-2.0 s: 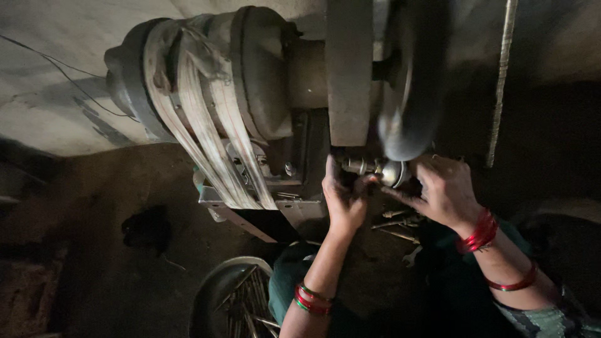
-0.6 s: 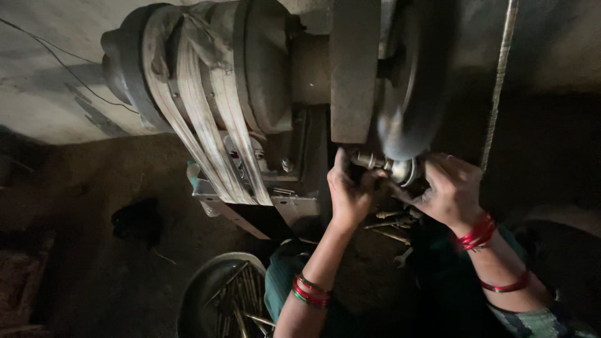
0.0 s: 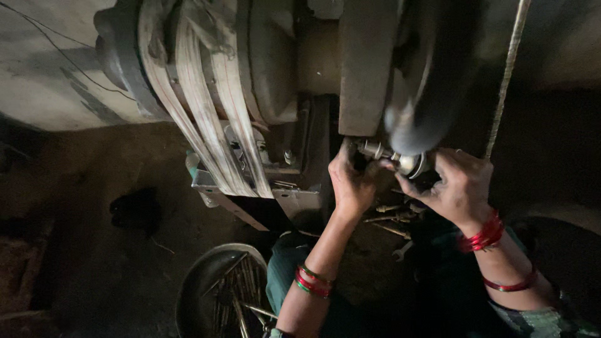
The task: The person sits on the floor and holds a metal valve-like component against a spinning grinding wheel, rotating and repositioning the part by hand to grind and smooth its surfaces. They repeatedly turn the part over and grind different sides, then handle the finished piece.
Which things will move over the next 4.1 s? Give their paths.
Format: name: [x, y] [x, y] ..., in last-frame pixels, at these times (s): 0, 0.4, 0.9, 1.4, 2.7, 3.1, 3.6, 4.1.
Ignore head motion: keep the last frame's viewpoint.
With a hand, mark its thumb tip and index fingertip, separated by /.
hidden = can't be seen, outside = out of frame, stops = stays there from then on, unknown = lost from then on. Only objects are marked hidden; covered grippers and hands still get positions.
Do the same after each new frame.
brass valve-like metal component: [403, 161] [404, 159] [410, 163] [409, 160] [407, 159] [396, 159] [391, 164] [392, 163]
left hand: [390, 159]/[375, 146] [388, 157]/[372, 142] [381, 162]/[368, 150] [393, 159]/[373, 147] [383, 161]/[371, 148] [377, 157]/[364, 148] stops
right hand: [396, 173]/[417, 160] [398, 174]/[415, 158] [403, 178]/[437, 164] [405, 178]/[425, 163] [401, 178]/[421, 160] [391, 176]/[419, 166] [386, 185]/[405, 165] [389, 184]/[415, 167]

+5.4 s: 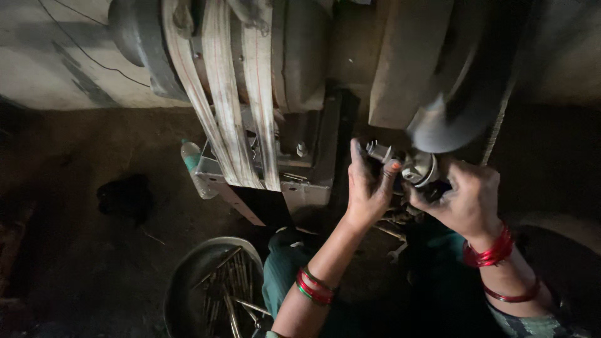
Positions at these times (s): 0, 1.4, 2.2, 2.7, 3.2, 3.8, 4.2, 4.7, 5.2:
brass valve-like metal component: [412, 164] [402, 153] [414, 166] [407, 160] [402, 155] [405, 164] [408, 235] [419, 283] [409, 222]
left hand: [397, 160]/[376, 141] [385, 148]/[375, 134] [393, 161]/[381, 144] [385, 155]/[360, 130] [385, 148]/[371, 131] [383, 164]/[374, 144] [426, 280]/[413, 205] [422, 283]/[429, 232] [376, 210]/[378, 191]
right hand: [404, 187]/[432, 171] [401, 174]/[405, 159] [404, 185]/[445, 181] [402, 178]/[423, 164] [396, 172]/[428, 170] [398, 181]/[428, 174] [415, 223]/[429, 205] [395, 258]/[420, 219] [428, 243]/[441, 219]

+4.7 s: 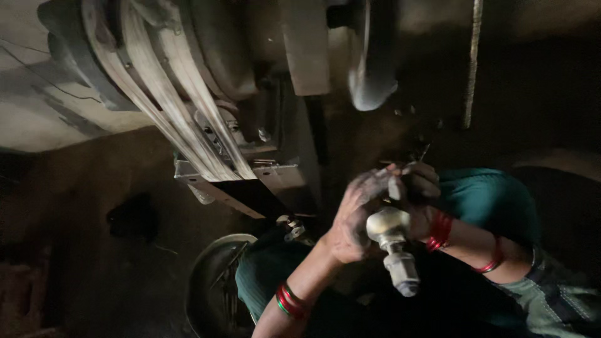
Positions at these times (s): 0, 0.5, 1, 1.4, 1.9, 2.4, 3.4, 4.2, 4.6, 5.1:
brass valve-like metal component: [392, 235] [376, 181] [372, 156] [374, 140] [375, 126] [370, 122] [370, 122] [370, 129] [370, 125] [368, 124]
left hand: [395, 234]/[393, 186] [349, 178]/[346, 159] [366, 166]/[345, 137] [366, 150]/[339, 127] [370, 141]/[342, 115] [362, 139]/[337, 107] [348, 138]/[340, 108] [360, 144]/[337, 115] [356, 143]/[340, 110] [366, 139]/[338, 110]
right hand: [369, 217]/[382, 176] [392, 197]/[397, 171] [405, 169]/[423, 149] [410, 150]/[430, 124] [410, 127]/[440, 96] [404, 123]/[434, 103] [407, 129]/[436, 107] [412, 145]/[463, 120] [408, 132]/[439, 112] [407, 130]/[436, 107]

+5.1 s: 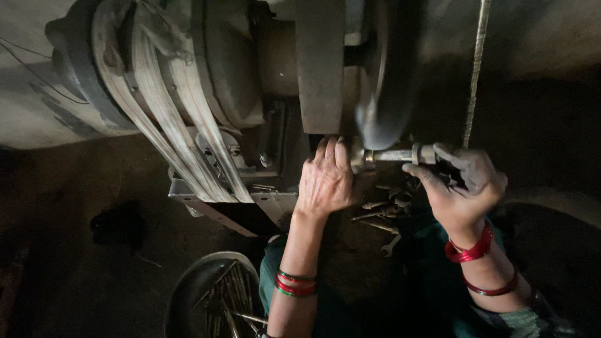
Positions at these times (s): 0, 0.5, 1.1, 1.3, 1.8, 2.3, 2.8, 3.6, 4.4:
left hand: [367, 171]/[342, 139] [356, 173]/[343, 140] [361, 176]/[340, 143] [360, 176]/[342, 136] [359, 182]/[341, 142] [372, 178]/[341, 139] [369, 177]/[341, 143] [364, 178]/[341, 147] [353, 181]/[335, 152]
right hand: [410, 168]/[440, 148] [412, 175]/[449, 156] [411, 178]/[447, 160] [410, 183]/[459, 166] [416, 181]/[458, 163] [413, 163]/[442, 149] [409, 169]/[472, 159] [413, 170]/[476, 155] [409, 180]/[441, 160]

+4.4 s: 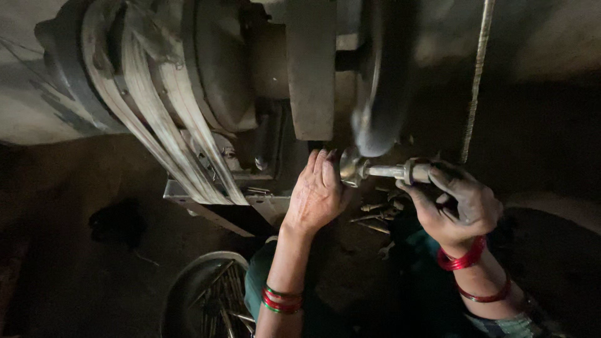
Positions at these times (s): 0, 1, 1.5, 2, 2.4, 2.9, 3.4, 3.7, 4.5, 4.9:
brass valve-like metal component: [363, 170] [372, 168] [370, 162] [366, 157] [361, 162] [365, 172] [359, 165] [357, 162] stops
left hand: [350, 184]/[332, 155] [343, 173]/[340, 154] [357, 175]/[341, 144] [361, 178]/[338, 136] [356, 178]/[328, 136] [359, 194]/[337, 170] [352, 181]/[330, 152] [351, 174]/[331, 146] [353, 171]/[335, 147] [347, 172]/[329, 146]
right hand: [405, 186]/[438, 167] [417, 185]/[480, 171] [413, 173]/[486, 164] [410, 166]/[468, 153] [408, 177]/[470, 161] [413, 179]/[461, 165] [407, 174]/[455, 154] [401, 160]/[423, 152] [398, 160]/[421, 152] [399, 168]/[423, 163]

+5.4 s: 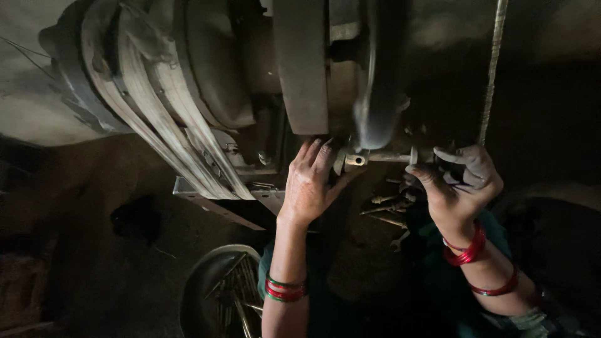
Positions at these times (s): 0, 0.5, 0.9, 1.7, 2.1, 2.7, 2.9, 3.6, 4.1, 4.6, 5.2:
left hand: [352, 171]/[336, 138] [353, 174]/[335, 145] [358, 172]/[343, 145] [354, 179]/[336, 157] [354, 171]/[336, 139] [356, 172]/[340, 141] [361, 172]/[345, 144] [351, 170]/[331, 152] [350, 171]/[333, 139] [355, 164]/[333, 140] [351, 174]/[338, 143]
right hand: [412, 166]/[438, 159] [416, 155]/[426, 153] [417, 157]/[421, 148] [418, 164]/[435, 170] [417, 160]/[422, 153] [421, 157]/[428, 142] [424, 157]/[424, 147] [413, 165]/[435, 159] [415, 168]/[433, 156] [413, 153]/[427, 151] [417, 160]/[434, 168]

